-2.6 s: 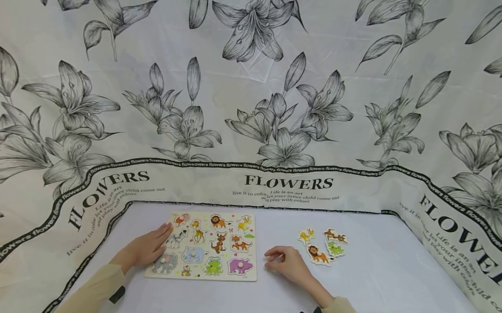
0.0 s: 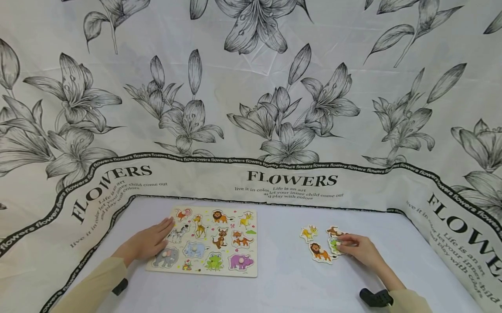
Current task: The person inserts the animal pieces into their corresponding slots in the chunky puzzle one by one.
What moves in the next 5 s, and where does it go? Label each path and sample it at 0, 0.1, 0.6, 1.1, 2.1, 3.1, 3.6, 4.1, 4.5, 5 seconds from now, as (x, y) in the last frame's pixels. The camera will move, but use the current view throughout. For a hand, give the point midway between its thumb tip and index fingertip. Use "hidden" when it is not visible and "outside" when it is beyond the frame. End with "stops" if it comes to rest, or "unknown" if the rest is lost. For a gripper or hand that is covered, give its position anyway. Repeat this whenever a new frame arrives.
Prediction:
green frog puzzle piece: (335, 247) (335, 247) (334, 247) (334, 243) (304, 245) (272, 251) (254, 254) (241, 253) (232, 255) (222, 258)
right hand: (344, 242) (344, 242) (344, 243) (343, 240) (312, 243) (279, 249) (262, 251) (249, 251) (240, 252) (232, 254)

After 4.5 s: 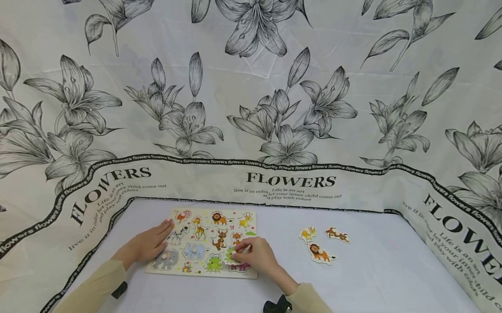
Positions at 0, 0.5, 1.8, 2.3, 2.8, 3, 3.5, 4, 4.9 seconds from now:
green frog puzzle piece: (232, 256) (222, 260) (214, 264) stops
right hand: (240, 253) (232, 255) (223, 260) (222, 261) (224, 261) (229, 258) (243, 255) (258, 250) (300, 245)

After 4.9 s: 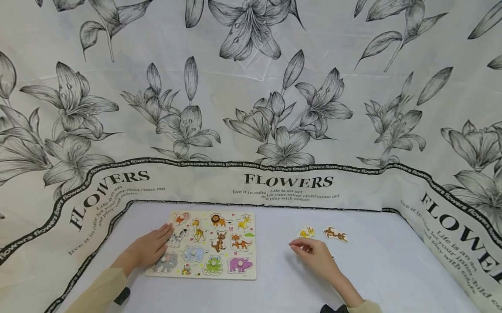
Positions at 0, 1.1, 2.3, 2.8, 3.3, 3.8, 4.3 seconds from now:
right hand: (298, 245) (325, 246) (324, 251) (324, 251) (325, 251) (324, 251) (319, 252)

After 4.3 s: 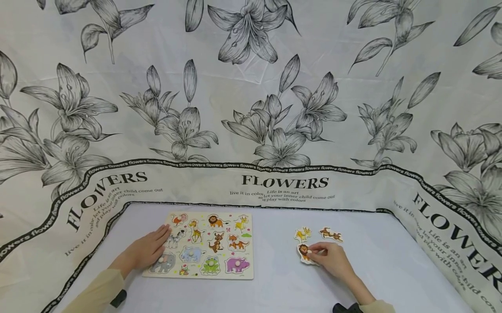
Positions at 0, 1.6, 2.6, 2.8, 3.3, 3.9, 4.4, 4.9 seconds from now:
lion puzzle piece: (307, 254) (274, 248) (252, 237) (248, 235) (241, 231) (234, 227) (226, 222) (219, 222)
right hand: (315, 251) (281, 244) (260, 235) (256, 233) (250, 228) (241, 223) (233, 219) (227, 219)

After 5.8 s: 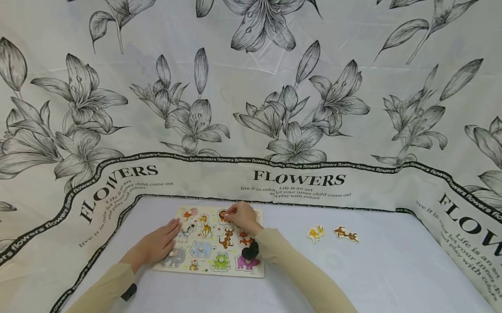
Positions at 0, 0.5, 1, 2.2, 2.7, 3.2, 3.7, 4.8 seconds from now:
right hand: (233, 215) (234, 215) (236, 220) (271, 222) (291, 224) (315, 229) (338, 234) (354, 233)

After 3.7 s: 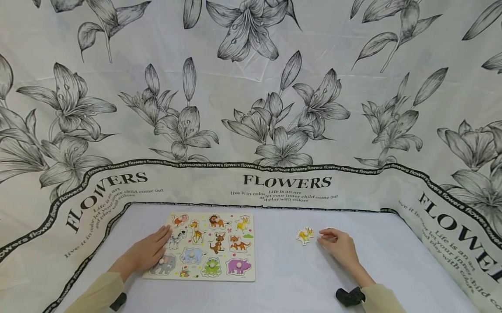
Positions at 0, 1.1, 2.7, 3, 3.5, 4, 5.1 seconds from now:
brown animal puzzle piece: hidden (331, 233) (308, 237) (303, 238) (293, 242) (277, 244) (243, 242)
right hand: (326, 235) (341, 233) (318, 233) (313, 236) (301, 238) (284, 240) (253, 236)

